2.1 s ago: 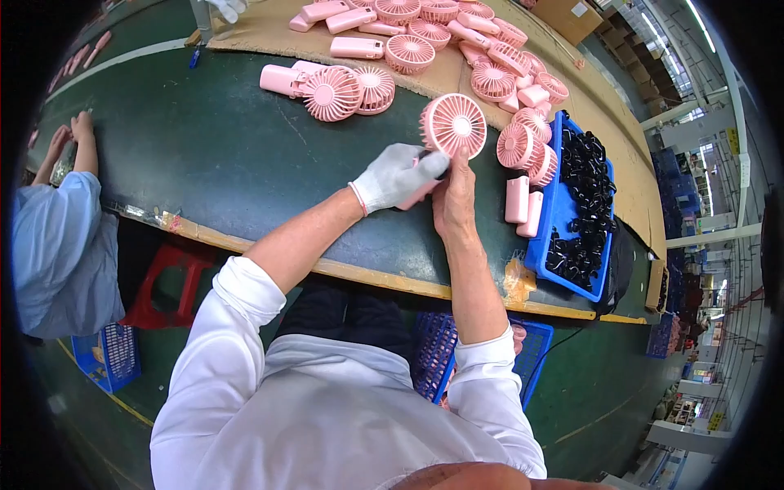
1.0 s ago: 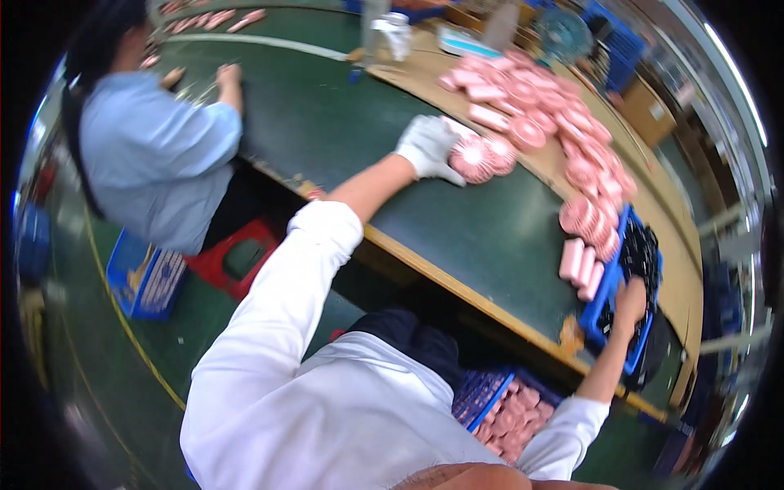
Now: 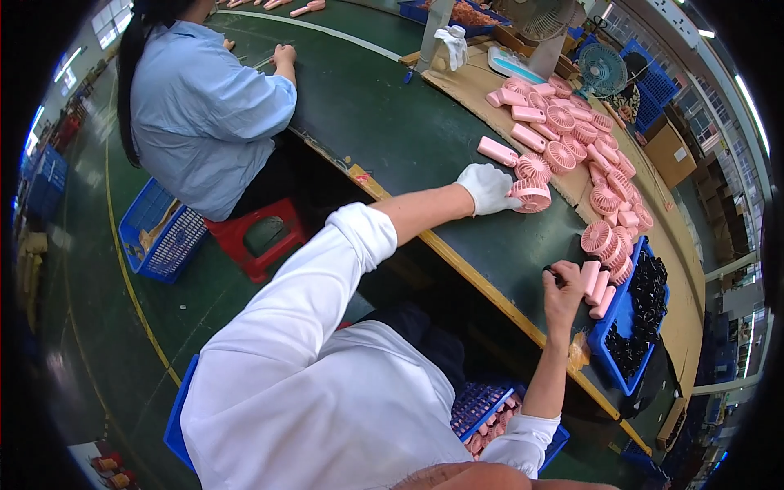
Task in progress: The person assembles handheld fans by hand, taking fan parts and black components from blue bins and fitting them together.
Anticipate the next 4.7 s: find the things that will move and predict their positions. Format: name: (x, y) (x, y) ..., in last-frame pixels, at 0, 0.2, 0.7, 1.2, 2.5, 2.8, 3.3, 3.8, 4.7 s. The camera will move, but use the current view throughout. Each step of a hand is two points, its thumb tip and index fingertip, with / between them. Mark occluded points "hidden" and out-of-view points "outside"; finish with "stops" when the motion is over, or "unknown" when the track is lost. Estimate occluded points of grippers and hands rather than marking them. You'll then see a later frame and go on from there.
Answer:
pink handheld fan: (521, 194) (520, 194) (514, 172) (542, 236) (540, 244) (554, 243) (590, 237) (588, 245) (588, 245)
pink handheld fan: (521, 164) (521, 164) (521, 164) (521, 164) (521, 164) (521, 164) (521, 164) (523, 174) (521, 206)
small black plastic cover: (550, 272) (541, 276) (552, 264) (524, 253) (524, 246) hidden hidden hidden hidden
left hand: (516, 206)/(495, 194) (517, 207)/(493, 198) (512, 173)/(503, 187) (527, 229)/(513, 259) (520, 223)/(522, 249) (526, 217)/(523, 252) (509, 191)/(505, 179) (517, 193)/(506, 172) (514, 219)/(497, 202)
right hand: (545, 275)/(550, 269) (537, 275)/(542, 271) (548, 269)/(556, 263) (532, 244)/(536, 243) (549, 242)/(517, 243) (525, 236)/(524, 233) (568, 234)/(572, 245) (629, 308)/(631, 312) (633, 305)/(632, 304)

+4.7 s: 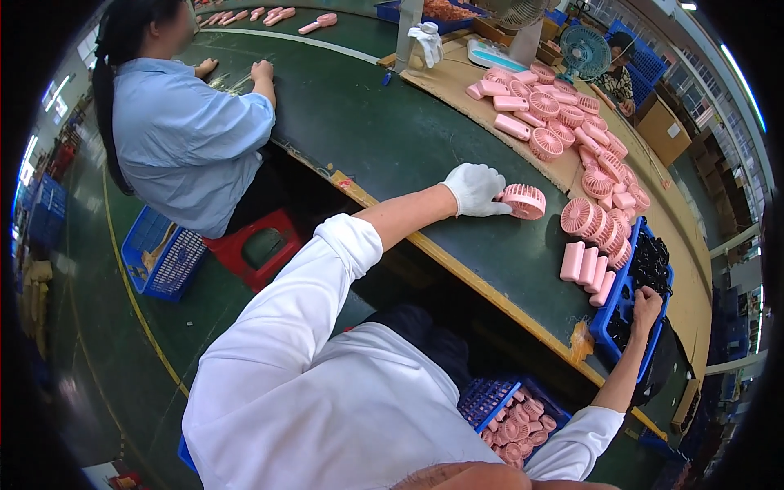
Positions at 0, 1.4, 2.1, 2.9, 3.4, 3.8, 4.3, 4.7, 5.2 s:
pink handheld fan: (594, 238) (594, 238) (594, 238) (594, 238) (594, 238) (594, 238) (594, 238) (585, 291) hidden
pink handheld fan: (576, 230) (576, 230) (576, 230) (576, 230) (576, 230) (576, 230) (576, 230) (575, 292) hidden
pink handheld fan: (511, 198) (502, 170) (551, 251) (542, 261) (542, 255) (567, 231) (562, 234) (548, 286) (506, 404)
small black plastic cover: hidden (635, 306) (528, 277) (511, 265) (540, 255) (560, 247) (563, 246) (531, 287) hidden
left hand: (505, 212)/(486, 196) (508, 185)/(509, 174) (529, 259)/(523, 277) (527, 273)/(512, 279) (518, 230)/(517, 267) (518, 214)/(517, 225) (519, 229)/(515, 226) (507, 211)/(504, 211) (493, 237)/(492, 227)
right hand: (638, 291)/(637, 290) (639, 301)/(645, 299) (532, 285)/(533, 281) (552, 265)/(516, 265) (524, 246)/(515, 246) (544, 231)/(562, 229) (548, 246)/(566, 253) (529, 298)/(543, 299) (486, 403)/(484, 414)

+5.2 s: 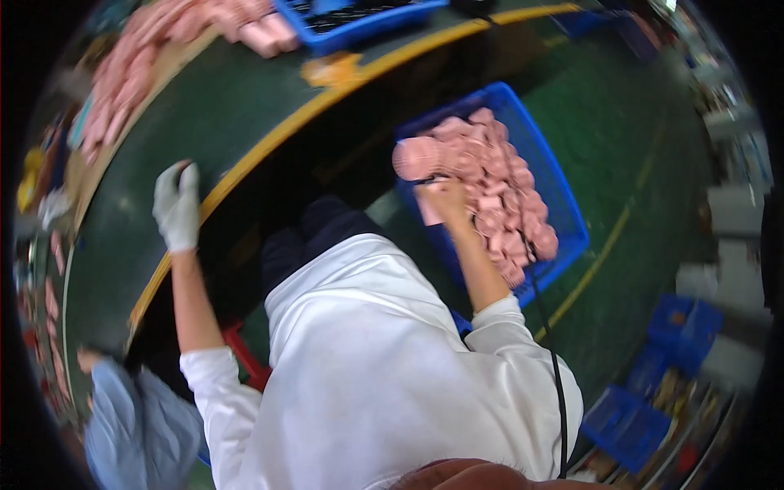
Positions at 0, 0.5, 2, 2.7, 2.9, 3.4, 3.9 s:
pink handheld fan: hidden hidden (99, 63) (90, 284) (81, 283) (53, 323) (53, 323)
pink handheld fan: (142, 86) (142, 86) (142, 86) (142, 86) (142, 86) (145, 86) (164, 98)
left hand: (186, 167)/(184, 162) (233, 147)/(207, 138) (95, 89)/(97, 85) (95, 293)/(94, 305) (91, 255)/(80, 267) (154, 100)/(139, 97) (175, 114)/(158, 107)
right hand: (417, 190)/(432, 195) (405, 144)/(411, 143) (262, 210)/(267, 212) (287, 217)/(290, 214) (284, 221)/(289, 215) (352, 6)/outside (378, 22)/(374, 11)

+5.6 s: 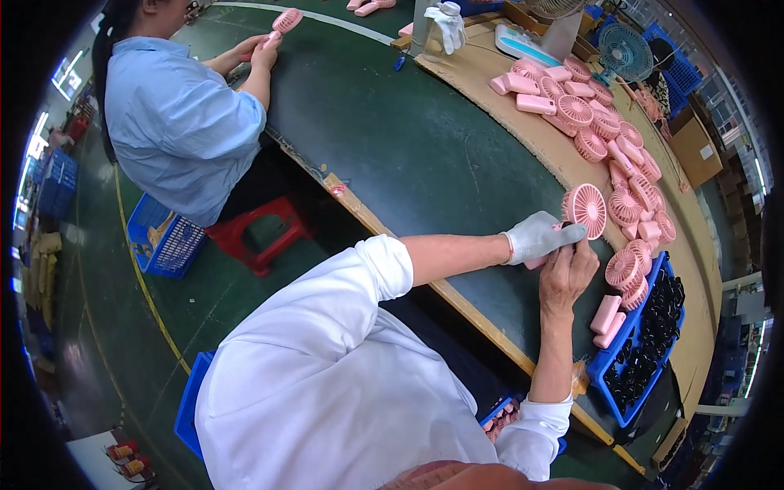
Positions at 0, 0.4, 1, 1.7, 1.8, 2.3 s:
pair of pink handheld fans: (622, 289) (622, 289) (622, 289) (622, 289) (627, 285) (573, 396)
pink handheld fan: (573, 223) (565, 203) (579, 240) (600, 269) (601, 267) (527, 388)
small black plastic cover: hidden (555, 214) (569, 253) hidden hidden hidden
left hand: (581, 230)/(553, 254) (560, 224)/(546, 233) (559, 226)/(556, 238) (558, 235)/(561, 239) (554, 228)/(557, 229) (556, 234)/(559, 232)
right hand: (562, 243)/(568, 232) (569, 239)/(562, 240) (563, 239)/(574, 235) (579, 283)/(596, 288) (577, 281)/(592, 283) (506, 395)/(524, 399)

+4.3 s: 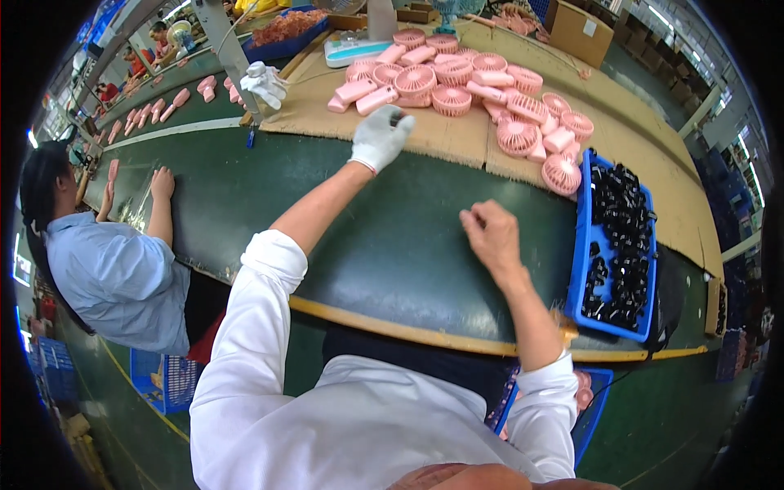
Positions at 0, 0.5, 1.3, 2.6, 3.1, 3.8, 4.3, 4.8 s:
pink handheld fan: hidden (401, 46) (415, 51) (342, 235) (351, 249) (318, 221) (418, 244) (464, 280)
bunch of pink handheld fans: (431, 76) (431, 76) (451, 73) (493, 175) stops
small black plastic cover: hidden hidden hidden hidden (592, 249) (599, 270) (462, 298) (446, 307)
left hand: (412, 120)/(403, 117) (382, 54)/(361, 55) (424, 69)/(403, 54) (338, 249)/(318, 232) (337, 259)/(328, 240) (306, 227)/(321, 229) (433, 281)/(438, 260) (466, 319)/(457, 303)
right hand: (465, 220)/(474, 222) (459, 222)/(464, 225) (456, 226)/(461, 230) (444, 234)/(447, 224) (589, 251)/(590, 247) (582, 276)/(594, 269) (453, 315)/(469, 305) (465, 314)/(455, 316)

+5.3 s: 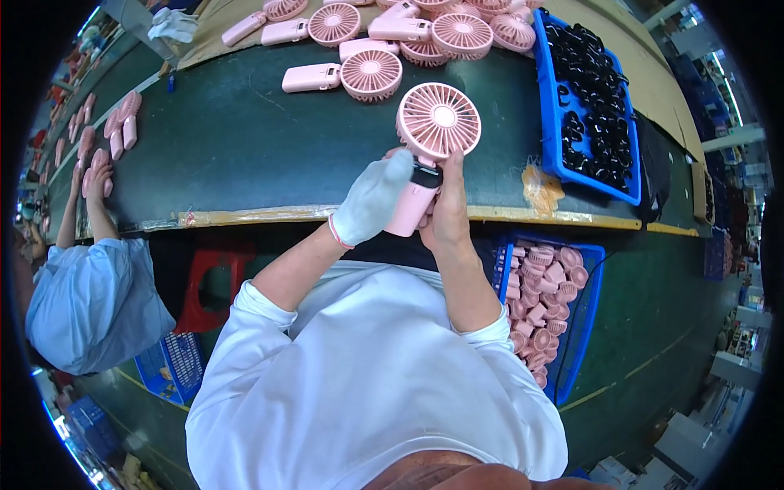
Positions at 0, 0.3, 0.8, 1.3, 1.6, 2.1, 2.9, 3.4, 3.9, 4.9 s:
pink handheld fan: (430, 148) (445, 158) (503, 189) (532, 199) (540, 275) (547, 282) hidden hidden hidden hidden
pink handheld fan: (352, 76) (352, 76) (352, 76) (352, 76) (352, 76) (361, 82) (386, 117) (330, 64) (388, 85) (493, 123)
small black plastic cover: (426, 175) (428, 179) (482, 203) (506, 215) (516, 279) hidden hidden hidden hidden hidden
small black plastic cover: hidden hidden hidden hidden hidden hidden hidden (547, 68) (384, 111) hidden
left hand: (417, 170)/(422, 174) (408, 148)/(437, 186) (462, 204)/(464, 218) (485, 234)/(475, 233) (423, 155)/(414, 134) (362, 92)/(339, 77) (384, 137)/(356, 124) (330, 65)/(352, 70) (398, 115)/(397, 126) (424, 110)/(418, 106)
right hand: (458, 151)/(403, 158) (443, 168)/(417, 164) (494, 228)/(446, 153) (505, 227)/(485, 183) (504, 282)/(512, 260) (540, 281)/(536, 282) (556, 78)/(563, 83) (535, 69)/(551, 61) (400, 120)/(394, 125) (470, 136)/(488, 122)

